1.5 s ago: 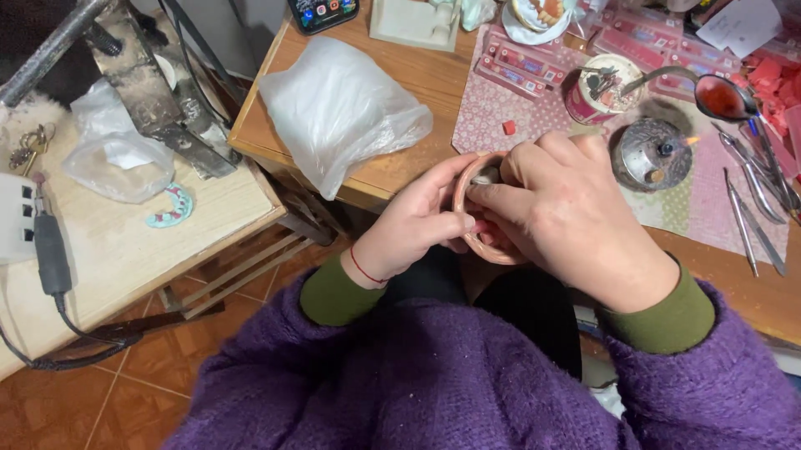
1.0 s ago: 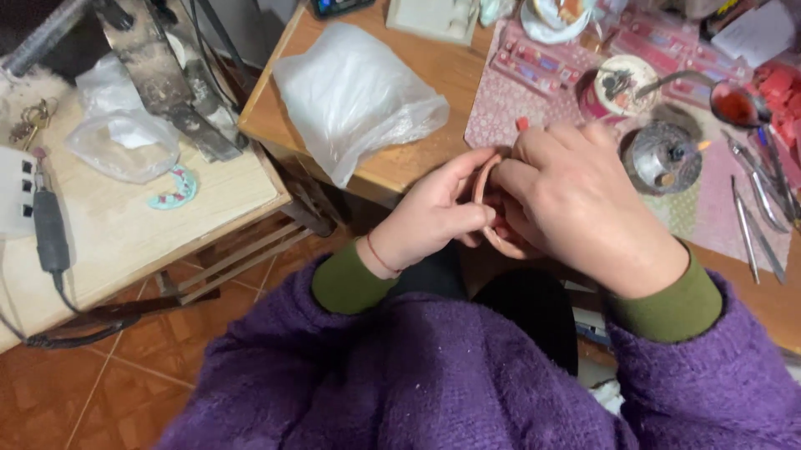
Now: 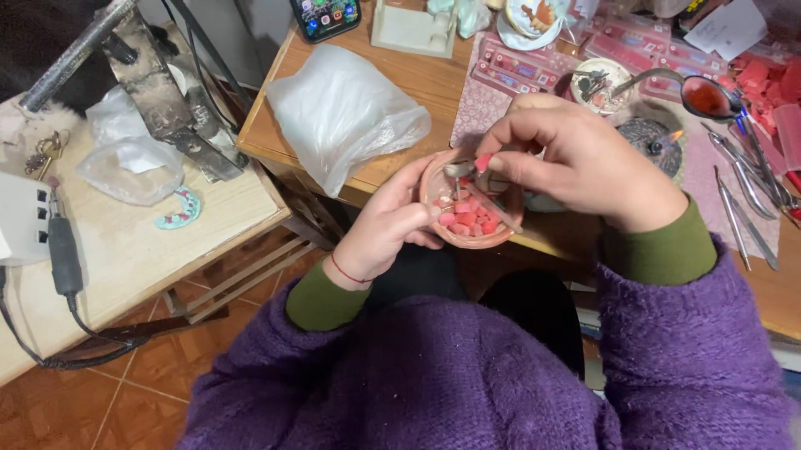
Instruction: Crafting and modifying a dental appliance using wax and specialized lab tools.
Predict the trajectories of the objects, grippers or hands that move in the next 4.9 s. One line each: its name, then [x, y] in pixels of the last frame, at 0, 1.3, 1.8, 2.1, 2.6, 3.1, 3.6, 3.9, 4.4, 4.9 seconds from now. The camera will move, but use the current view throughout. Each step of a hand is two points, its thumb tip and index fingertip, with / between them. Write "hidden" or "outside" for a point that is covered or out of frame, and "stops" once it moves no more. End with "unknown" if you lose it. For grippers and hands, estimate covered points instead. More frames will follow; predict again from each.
small terracotta bowl of wax pieces: [471, 200] [614, 112] hidden hidden hidden hidden hidden hidden hidden hidden
small pink wax block: [483, 162] hidden [511, 156] [511, 156] [520, 147] [590, 196] [593, 191] [613, 196] [632, 214] [629, 218]
double-ended metal wax carver: [732, 219] [732, 219] [732, 219] [732, 219] [732, 219] [732, 219] [732, 219] [756, 223] [721, 247] [724, 254]
left hand: [441, 209]/[454, 151] [539, 127]/[561, 36] [496, 127]/[506, 67] [489, 144]/[498, 134] [495, 161]/[504, 138] [532, 210]/[533, 171] [536, 201]/[531, 145] [558, 203]/[550, 141] [573, 223]/[569, 160] [568, 230]/[568, 179]
right hand: [494, 166]/[489, 159] [638, 200]/[660, 161] unknown

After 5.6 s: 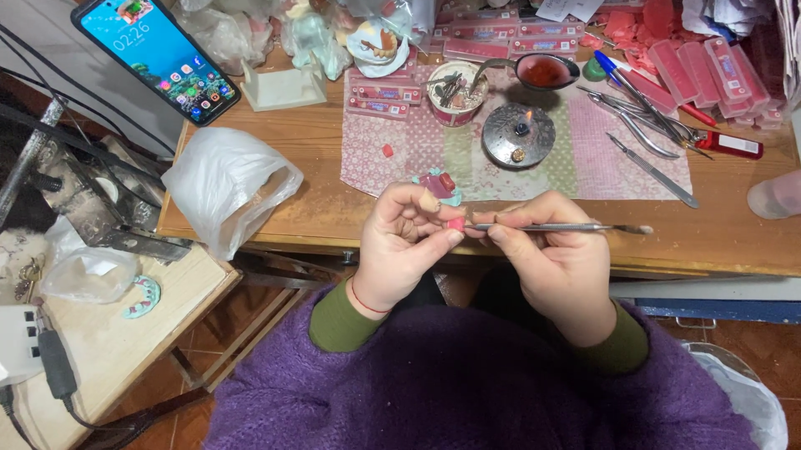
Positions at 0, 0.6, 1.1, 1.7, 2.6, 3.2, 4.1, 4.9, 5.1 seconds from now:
small pink wax block: [456, 225] [528, 119] [522, 122] [518, 124] [524, 115] [528, 119] [547, 111] [584, 103] [558, 116]
double-ended metal wax carver: [556, 228] [599, 142] [591, 142] [585, 144] [599, 138] [604, 135] [603, 140] [615, 122] [602, 137]
left hand: [451, 234]/[432, 204] [412, 193]/[385, 149] [360, 216]/[376, 177] [364, 247]/[378, 206] [398, 272]/[390, 250] [389, 265]/[381, 236] [477, 324]/[402, 266] [378, 254]/[350, 219] [470, 324]/[430, 269]
right hand: [500, 228]/[507, 224] [568, 136]/[585, 129] [571, 133]/[587, 128] [570, 131]/[586, 126] [570, 131]/[583, 125] [588, 118]/[593, 127] [616, 122]/[622, 131] [656, 140]/[636, 143] [630, 146]/[623, 146]

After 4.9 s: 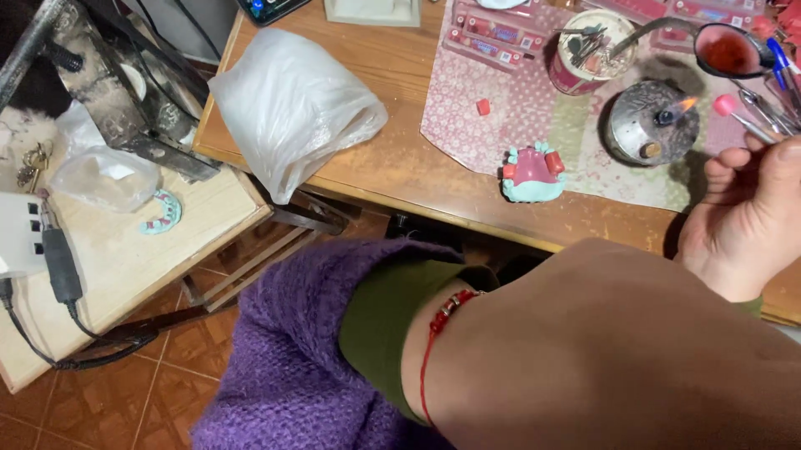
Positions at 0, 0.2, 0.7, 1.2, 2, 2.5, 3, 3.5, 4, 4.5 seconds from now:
small pink wax block: [725, 105] [687, 113] [684, 111] [660, 117] [709, 74] [745, 72] [588, 133] [573, 146] [560, 129] [556, 141]
double-ended metal wax carver: [770, 138] [747, 152] [744, 148] [748, 163] [787, 137] outside [675, 160] [651, 167] [701, 184] [748, 201]
left hand: [460, 226]/[434, 179] [560, 328]/[525, 258] [573, 403]/[549, 326] [493, 209]/[463, 189] [556, 170]/[552, 79] [497, 121]/[485, 69] [554, 149]/[545, 57] [577, 158]/[584, 88] [559, 144]/[548, 58] [560, 154]/[570, 79]
right hand: [785, 167]/[756, 165] [751, 167]/[740, 165] [743, 156]/[740, 159] [714, 150]/[752, 148] [768, 116]/outside [791, 114]/outside [661, 154]/[687, 149] [637, 161]/[656, 152] [720, 186]/[710, 190] [657, 190]/[658, 184]

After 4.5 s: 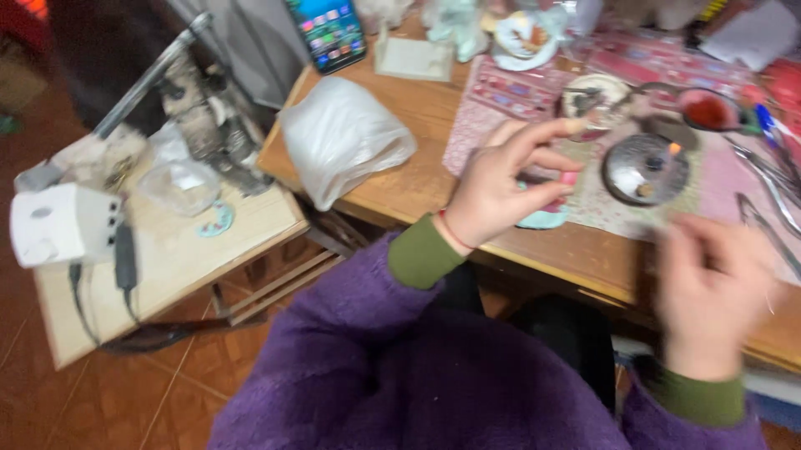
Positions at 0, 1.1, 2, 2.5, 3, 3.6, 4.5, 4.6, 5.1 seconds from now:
small pink wax block: [568, 179] hidden [580, 193] [565, 204] [562, 207] [592, 203] [636, 194] [678, 170] [677, 153]
left hand: [572, 190]/[580, 127] [565, 197]/[581, 166] [574, 206]/[579, 134] [556, 206]/[551, 136] [551, 203]/[550, 141] [516, 191]/[511, 133] [516, 182]/[506, 129] [523, 191]/[507, 127] [546, 215]/[552, 147]
right hand: [672, 232]/[674, 227] [582, 190]/[571, 200] [592, 189]/[574, 200] [579, 219]/[597, 190] [565, 212]/[574, 198] [588, 205]/[598, 199] [634, 192]/[646, 191] [662, 179]/[677, 179] [664, 163]/[680, 154]

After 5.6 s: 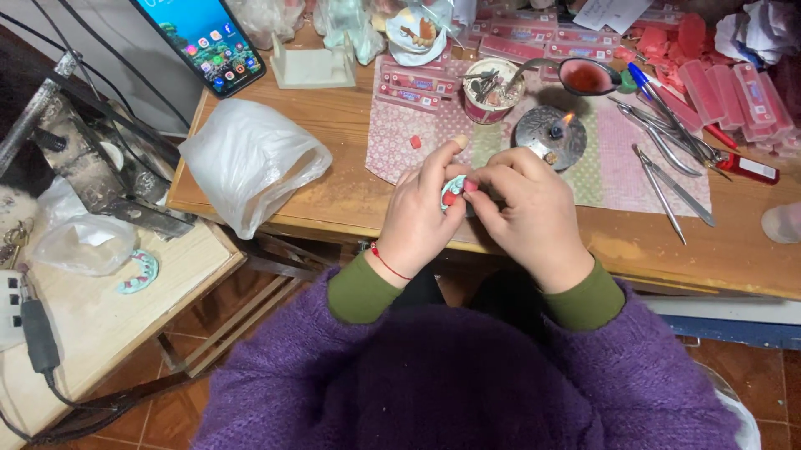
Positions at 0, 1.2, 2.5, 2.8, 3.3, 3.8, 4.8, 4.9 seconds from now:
small pink wax block: [469, 186] hidden [472, 188] [470, 169] [431, 182] [265, 175] [296, 76] [306, 96]
teal dental model with pink wax: [456, 193] [452, 194] [458, 185] [460, 179] [427, 211] [267, 200] [313, 103] [325, 122]
white translucent plastic bag: [253, 162] [253, 162] [253, 162] [253, 162] [253, 162] [253, 162] [242, 97] [254, 101]
left hand: [460, 195]/[456, 140] [458, 198]/[462, 159] [456, 188]/[441, 137] [460, 183]/[439, 131] [431, 251]/[436, 170] [306, 228]/[273, 162] [331, 129]/[307, 81] [341, 148]/[314, 94]
right hand: [469, 192]/[476, 179] [466, 194]/[469, 181] [465, 203]/[481, 148] [471, 206]/[483, 164] [464, 206]/[448, 176] [306, 259]/[305, 193] [549, 276]/[617, 229] [623, 294]/[701, 272]

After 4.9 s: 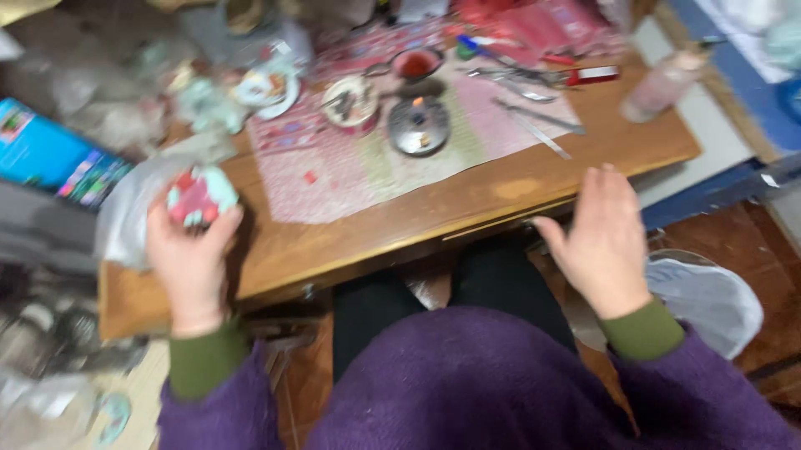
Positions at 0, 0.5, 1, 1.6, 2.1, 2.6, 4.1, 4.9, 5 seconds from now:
small pink wax block: [184, 183] [293, 185] [305, 180] [286, 190] [290, 193] [280, 205] [289, 212] [293, 199] [292, 198]
teal dental model with pink wax: [200, 198] [305, 204] [323, 192] [310, 195] [315, 198] [300, 199] [304, 196] stops
plastic squeeze-bottle alcohol torch: [662, 84] [666, 80] [499, 160] [376, 223] [377, 217] [380, 215] [375, 227] [380, 231] [383, 226]
left hand: [239, 212]/[193, 177] [334, 231]/[298, 172] [352, 219]/[313, 156] [330, 221]/[305, 179] [331, 221]/[308, 183] [332, 212]/[265, 175] [331, 222]/[265, 165] [329, 220]/[274, 162] [327, 221]/[273, 163]
right hand: [538, 222]/[584, 175] [642, 95]/[696, 60] [484, 184]/[515, 131] [367, 260]/[372, 190] [367, 252]/[378, 189] [373, 250]/[376, 190] [371, 266]/[371, 200] [372, 268]/[379, 201] [374, 262]/[382, 194]

